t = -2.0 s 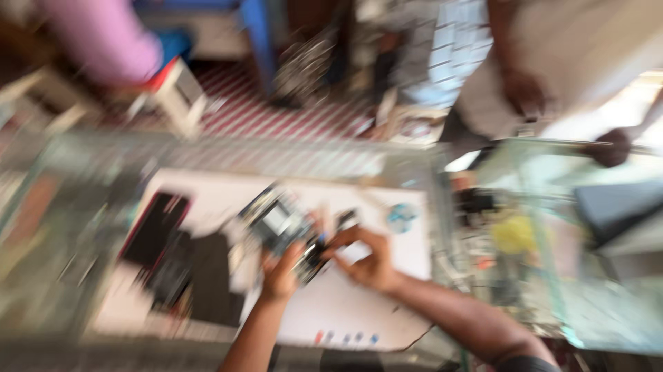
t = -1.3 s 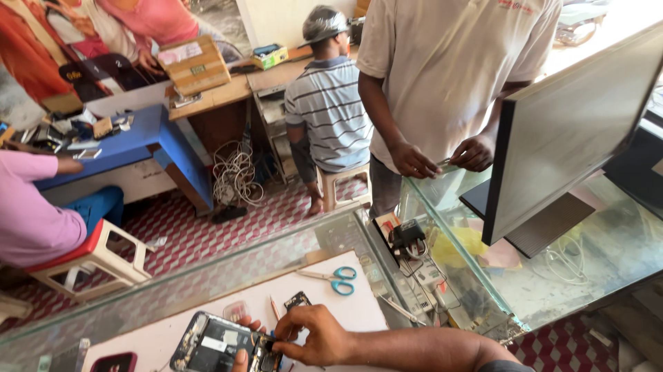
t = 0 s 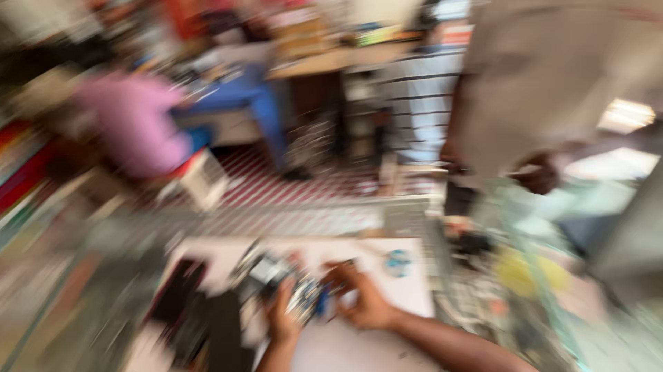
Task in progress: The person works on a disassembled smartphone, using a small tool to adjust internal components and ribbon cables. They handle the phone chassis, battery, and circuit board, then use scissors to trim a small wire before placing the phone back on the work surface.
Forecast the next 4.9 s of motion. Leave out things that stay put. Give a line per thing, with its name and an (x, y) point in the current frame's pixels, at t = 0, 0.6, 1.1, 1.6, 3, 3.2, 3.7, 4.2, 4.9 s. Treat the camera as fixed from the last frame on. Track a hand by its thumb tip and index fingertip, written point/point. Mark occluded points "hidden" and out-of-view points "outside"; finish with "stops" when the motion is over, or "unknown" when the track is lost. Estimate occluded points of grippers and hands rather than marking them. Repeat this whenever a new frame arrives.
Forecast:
opened smartphone chassis: (280, 281) (271, 289) (295, 310) (292, 327) (294, 321) (295, 320) (285, 323) stops
small thin black wire: hidden (366, 320) (366, 320) (366, 320) (366, 320) (378, 312) (410, 362) outside (400, 345)
left hand: (287, 281)/(294, 272) (277, 282)/(279, 269) (294, 294)/(300, 272) (299, 307)/(299, 283) (304, 321)/(292, 283) (305, 323)/(286, 283) (308, 323)/(281, 281) (309, 322)/(281, 283) (400, 363)/(398, 347)
right hand: (338, 301)/(323, 267) (416, 267)/(425, 248) (406, 326)/(397, 316) (385, 326)/(391, 325) (397, 312)/(388, 308) (400, 319)/(383, 314) outside/(423, 365) outside (407, 357)/(407, 349)

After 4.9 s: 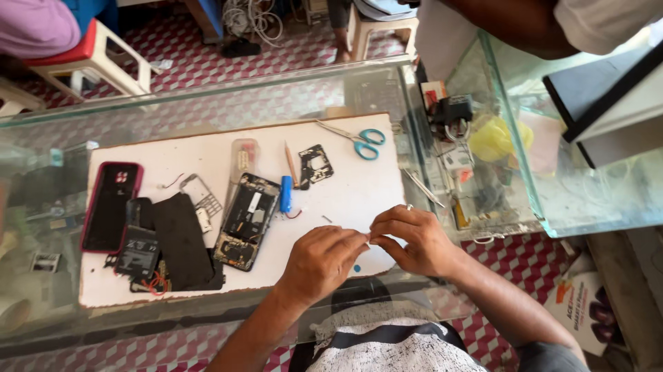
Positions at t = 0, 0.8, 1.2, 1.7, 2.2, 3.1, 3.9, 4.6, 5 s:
blue-handled scissors: (355, 138) (355, 138) (356, 143) (397, 170) (366, 225) (356, 237) stops
small thin black wire: (368, 239) hidden hidden (366, 230) (336, 223) (341, 218) stops
left hand: (368, 252)/(365, 239) (369, 249)/(365, 242) (372, 255)/(370, 243) (357, 237)/(354, 232) (326, 222)/(328, 220) (332, 221)/(334, 222) stops
right hand: (375, 244)/(375, 237) (373, 158)/(367, 145) (370, 157)/(366, 140) (396, 175)/(405, 157) (370, 248)/(362, 219) (359, 258)/(356, 230) (355, 258)/(357, 234) stops

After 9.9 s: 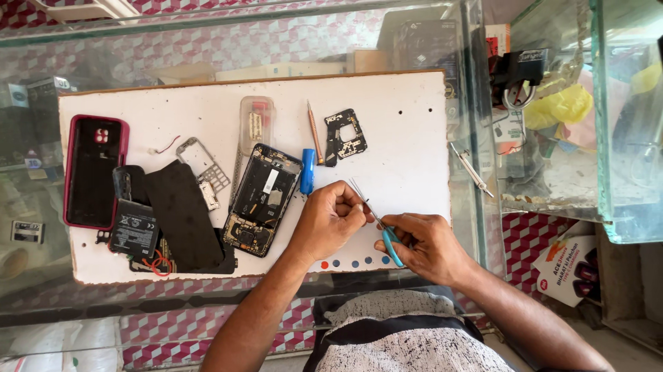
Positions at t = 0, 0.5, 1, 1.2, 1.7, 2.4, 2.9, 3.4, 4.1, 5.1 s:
blue-handled scissors: (380, 224) (389, 240) (381, 229) (380, 228) (380, 226) (395, 224) (386, 231) (383, 228) (382, 232) (397, 238)
left hand: (361, 208)/(360, 209) (360, 205)/(359, 207) (361, 211)/(361, 211) (362, 211)/(360, 212) (362, 209)/(360, 210) (365, 206)/(368, 205) (369, 209)/(372, 210) (370, 211)/(373, 212) (370, 212)/(373, 215) (368, 213)/(368, 215)
right hand: (382, 245)/(382, 224) (379, 245)/(381, 226) (381, 247)/(384, 226) (379, 249)/(381, 227) (380, 248)/(383, 225) (393, 242)/(397, 219) (384, 254)/(389, 224) (383, 250)/(389, 224) (382, 253)/(387, 224) (397, 238)/(402, 214)

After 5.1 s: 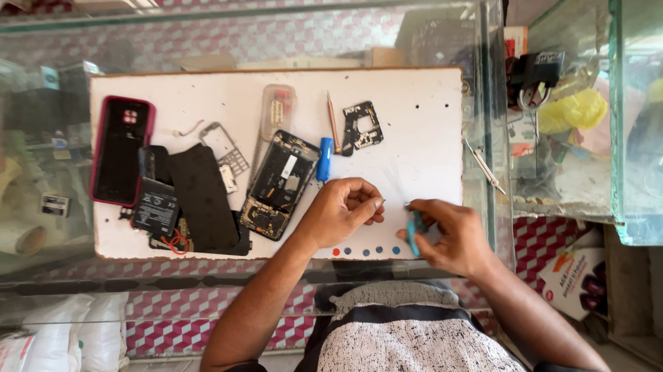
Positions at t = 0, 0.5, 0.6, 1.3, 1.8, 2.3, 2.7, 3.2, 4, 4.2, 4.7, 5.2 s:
opened smartphone chassis: (280, 185) (280, 185) (280, 185) (280, 185) (280, 185) (280, 185) (280, 185) (280, 183) (303, 203) (328, 182) (331, 168) (285, 181)
blue-handled scissors: (410, 220) (443, 167) (443, 165) (432, 192) (435, 180) stops
left hand: (380, 202)/(380, 205) (380, 197)/(376, 193) (376, 202)/(378, 198) outside outside/(462, 366) (303, 263)/(236, 229) (291, 235)/(241, 211) (289, 235)/(242, 212) (233, 233)/(214, 171) (245, 181)/(256, 119) (330, 188)/(322, 122) (258, 195)/(297, 138)
right hand: (407, 228)/(413, 206) (448, 194)/(464, 181) (449, 189)/(466, 180) (418, 227)/(417, 193) (412, 226)/(412, 197) (395, 197)/(371, 156) (337, 169)/(261, 134) (336, 162)/(264, 136) (370, 247)/(336, 171) (366, 249)/(364, 169) (343, 239)/(359, 162) (433, 123)/(431, 106)

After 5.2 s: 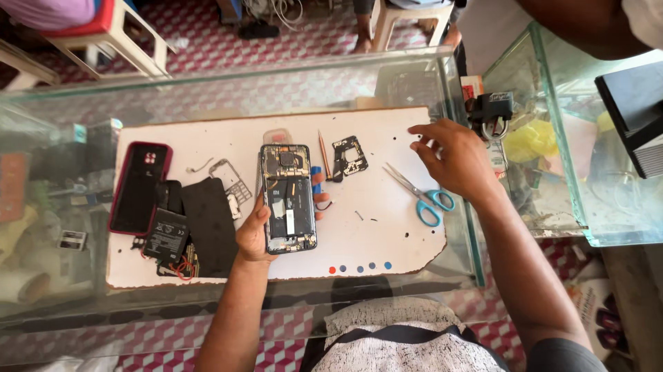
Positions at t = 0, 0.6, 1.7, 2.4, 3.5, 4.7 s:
opened smartphone chassis: (288, 198) (283, 198) (308, 212) (327, 244) (319, 208) (328, 190)
tiny black phone component: (395, 137) (389, 148) (397, 163) (362, 204) (366, 181) (388, 171)
left hand: (265, 208)/(298, 164) (255, 209)/(297, 169) (291, 227)/(329, 183) (316, 240)/(361, 220) (311, 219)/(314, 167) (311, 245)/(328, 181)
right hand: (413, 148)/(410, 134) (389, 161)/(374, 154) (397, 160)/(397, 159) (364, 202)/(359, 199) (368, 179)/(366, 179) (387, 178)/(389, 175)

